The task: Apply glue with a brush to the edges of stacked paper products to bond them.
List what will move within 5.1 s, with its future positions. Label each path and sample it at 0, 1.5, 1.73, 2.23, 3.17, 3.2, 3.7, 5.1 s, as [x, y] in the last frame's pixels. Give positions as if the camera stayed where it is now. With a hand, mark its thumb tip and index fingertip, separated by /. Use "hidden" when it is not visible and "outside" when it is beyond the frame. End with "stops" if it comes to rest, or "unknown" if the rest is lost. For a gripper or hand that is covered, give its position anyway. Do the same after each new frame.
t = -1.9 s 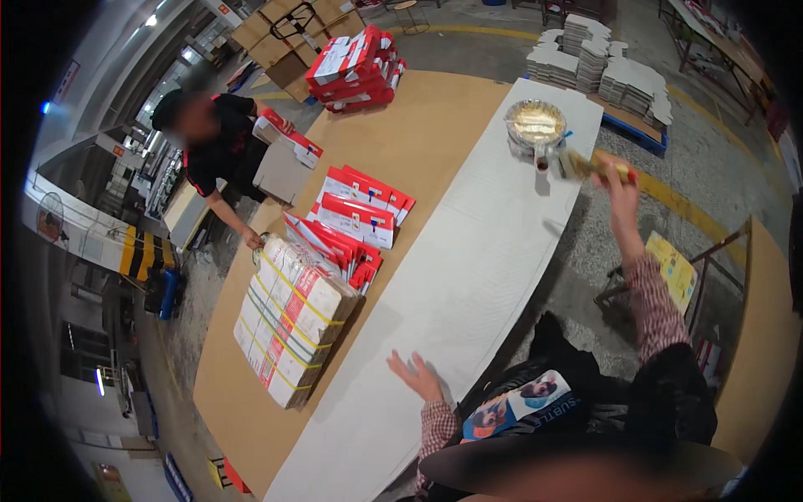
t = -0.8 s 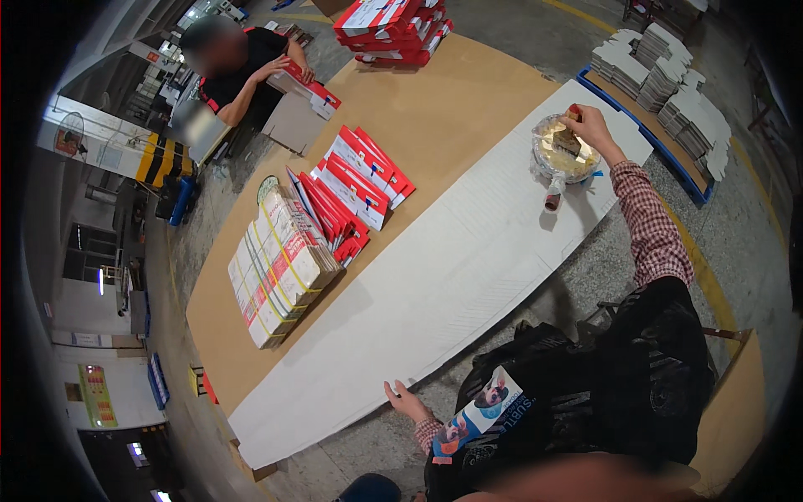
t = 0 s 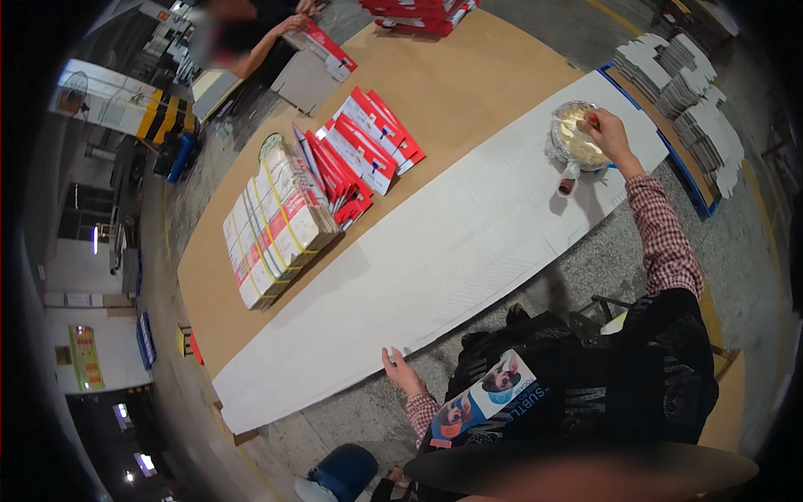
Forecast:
glue brush with yellow, red-tipped handle: [586, 123] [609, 127] [520, 103] [253, 240] [313, 427] [318, 434] [317, 429] [317, 424]
left hand: [393, 350]/[385, 348] [387, 402]/[379, 399] [362, 420]/[362, 417] [290, 414]/[266, 402] [308, 385]/[299, 361] [311, 392]/[302, 369] [296, 398]/[292, 377] [292, 403]/[293, 382]
right hand: [584, 122]/[590, 120] [637, 120]/[624, 119] [546, 90]/[529, 93] [261, 234]/[263, 235] [323, 442]/[320, 436] [328, 449]/[325, 443] [325, 434]/[323, 432] [323, 428]/[322, 428]

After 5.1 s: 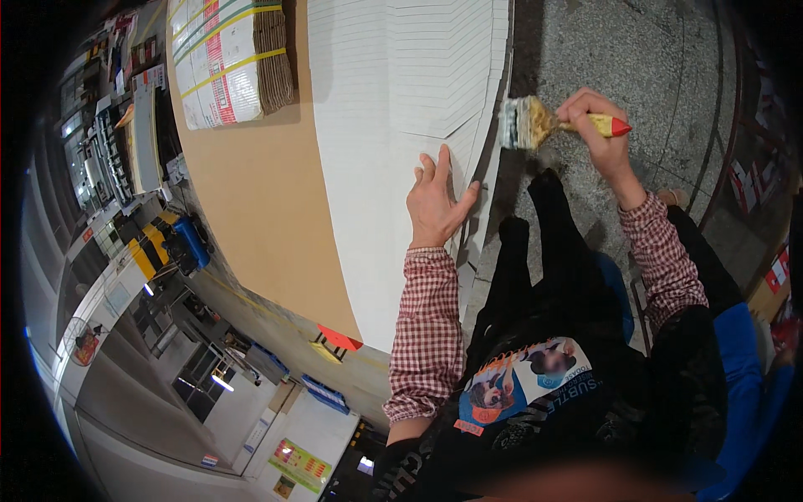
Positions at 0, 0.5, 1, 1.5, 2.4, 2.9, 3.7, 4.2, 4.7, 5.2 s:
glue brush with yellow, red-tipped handle: [553, 123] [550, 116] [563, 148] [560, 131] [539, 177] [540, 199] [532, 207] [527, 220] [541, 232] [525, 234]
left hand: [474, 185]/[440, 146] [475, 187]/[442, 148] [490, 180]/[439, 150] [469, 217]/[429, 180] [471, 211]/[433, 176] [480, 203]/[429, 173] [468, 236]/[434, 201] [473, 231]/[436, 199] [475, 251]/[426, 231] [466, 258]/[431, 225]
right hand: [571, 111]/[569, 122] [563, 104]/[562, 113] [582, 134]/[580, 144] [576, 118]/[572, 127] [548, 172]/[551, 177] [556, 194]/[555, 200] [541, 209]/[542, 212] [537, 222]/[538, 224] [552, 232]/[550, 234] [533, 239]/[534, 238]

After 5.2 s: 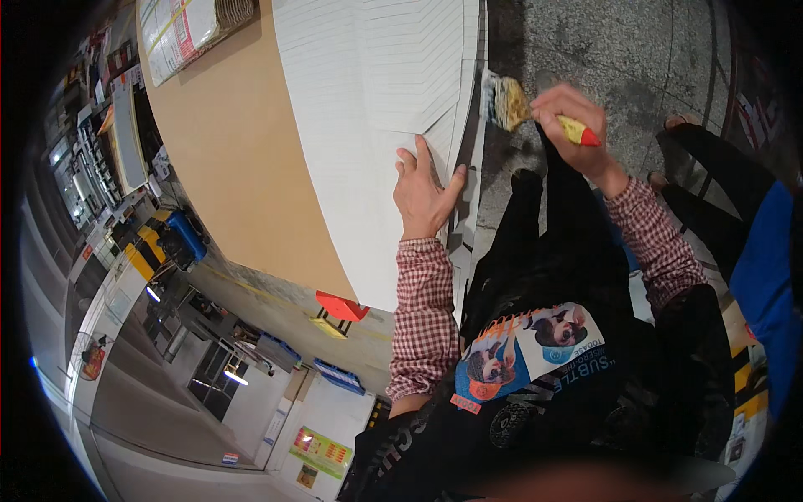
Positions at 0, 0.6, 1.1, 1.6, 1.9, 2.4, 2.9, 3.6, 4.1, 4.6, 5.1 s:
glue brush with yellow, red-tipped handle: [531, 110] [526, 158] [543, 156] [523, 160] [528, 150] [536, 201] [523, 177] [514, 221] [520, 234] [505, 234] [505, 253]
left hand: [463, 170]/[416, 137] [465, 161]/[411, 131] [474, 189]/[418, 169] [453, 197]/[418, 167] [459, 195]/[420, 164] [478, 193]/[421, 175] [454, 227]/[415, 198] [463, 217]/[423, 191] [465, 243]/[416, 228] [448, 253]/[416, 225] [457, 246]/[419, 221]
right hand: [542, 114]/[542, 117] [539, 156]/[539, 159] [558, 158]/[556, 160] [533, 163]/[534, 162] [540, 151]/[539, 150] [549, 203]/[546, 202] [533, 179]/[534, 178] [523, 222]/[523, 221] [530, 238]/[531, 236] [513, 241]/[513, 239] [512, 256]/[513, 254]

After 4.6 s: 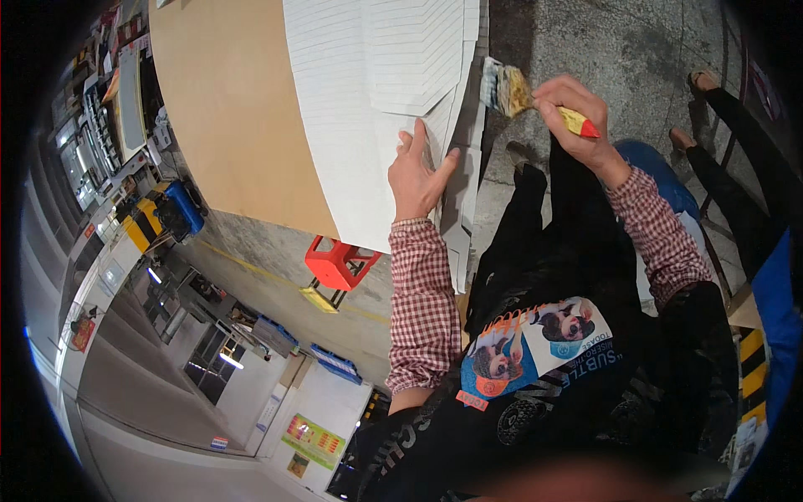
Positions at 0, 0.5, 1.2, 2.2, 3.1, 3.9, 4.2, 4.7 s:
glue brush with yellow, red-tipped handle: [532, 98] [535, 128] [538, 107] [546, 168] [529, 155] [528, 174] [515, 180] [516, 205]
left hand: [456, 155]/[416, 123] [469, 150]/[421, 119] [459, 185]/[419, 153] [478, 188]/[420, 172] [461, 198]/[423, 167] [462, 212]/[420, 186] [456, 213]/[422, 184] [466, 205]/[428, 177]
right hand: [544, 105]/[544, 107] [545, 131]/[546, 131] [548, 113]/[550, 112] [559, 169]/[558, 168] [538, 160]/[540, 158] [538, 176]/[538, 175] [525, 183]/[527, 180] [524, 206]/[525, 204]

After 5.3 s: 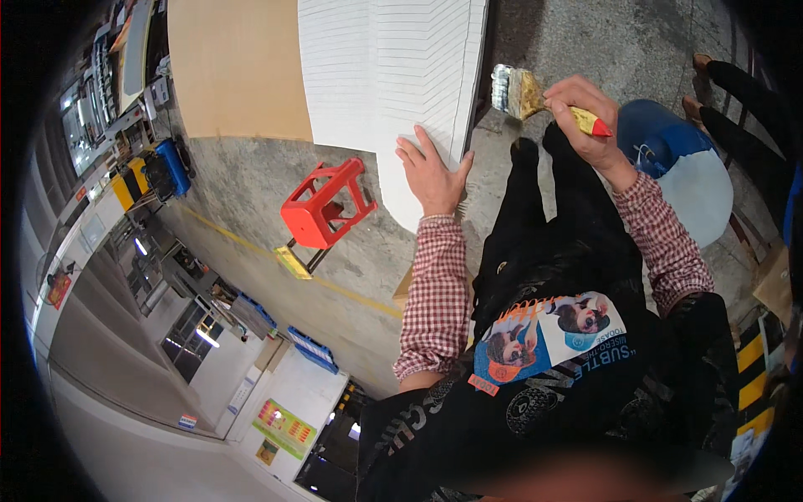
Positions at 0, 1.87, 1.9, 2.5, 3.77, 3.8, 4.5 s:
glue brush with yellow, red-tipped handle: [543, 102] [538, 122] [538, 126] [537, 150] [529, 175] [528, 177] [618, 117]
left hand: [471, 156]/[414, 128] [469, 162]/[442, 121] [470, 162]/[442, 121] [477, 155]/[447, 114] [484, 152]/[451, 117] [484, 152]/[451, 118] [476, 168]/[438, 135]
right hand: [556, 104]/[556, 104] [549, 124]/[547, 123] [548, 128]/[547, 127] [546, 154]/[549, 155] [535, 169]/[542, 167] [534, 170]/[542, 169] [647, 117]/[637, 124]

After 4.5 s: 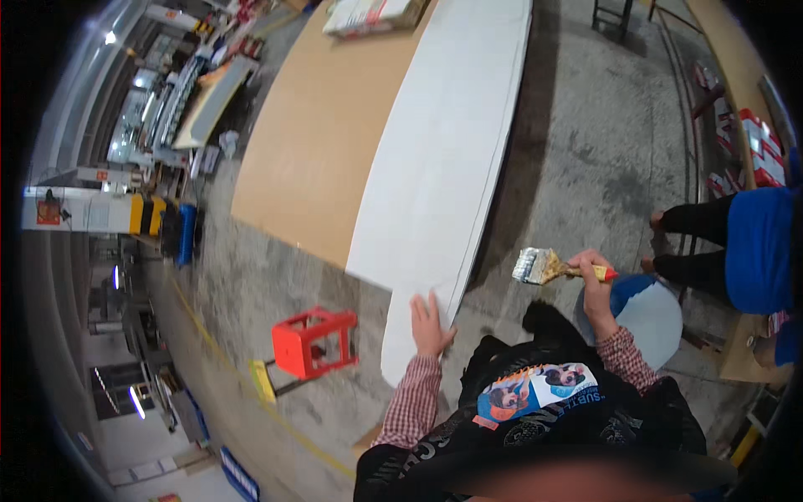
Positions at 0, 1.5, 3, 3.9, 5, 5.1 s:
glue brush with yellow, red-tipped handle: [560, 267] outside outside outside outside outside
left hand: [454, 328]/[431, 294] [486, 32]/[481, 37] outside outside outside outside
right hand: [579, 262]/[574, 270] outside outside outside outside outside

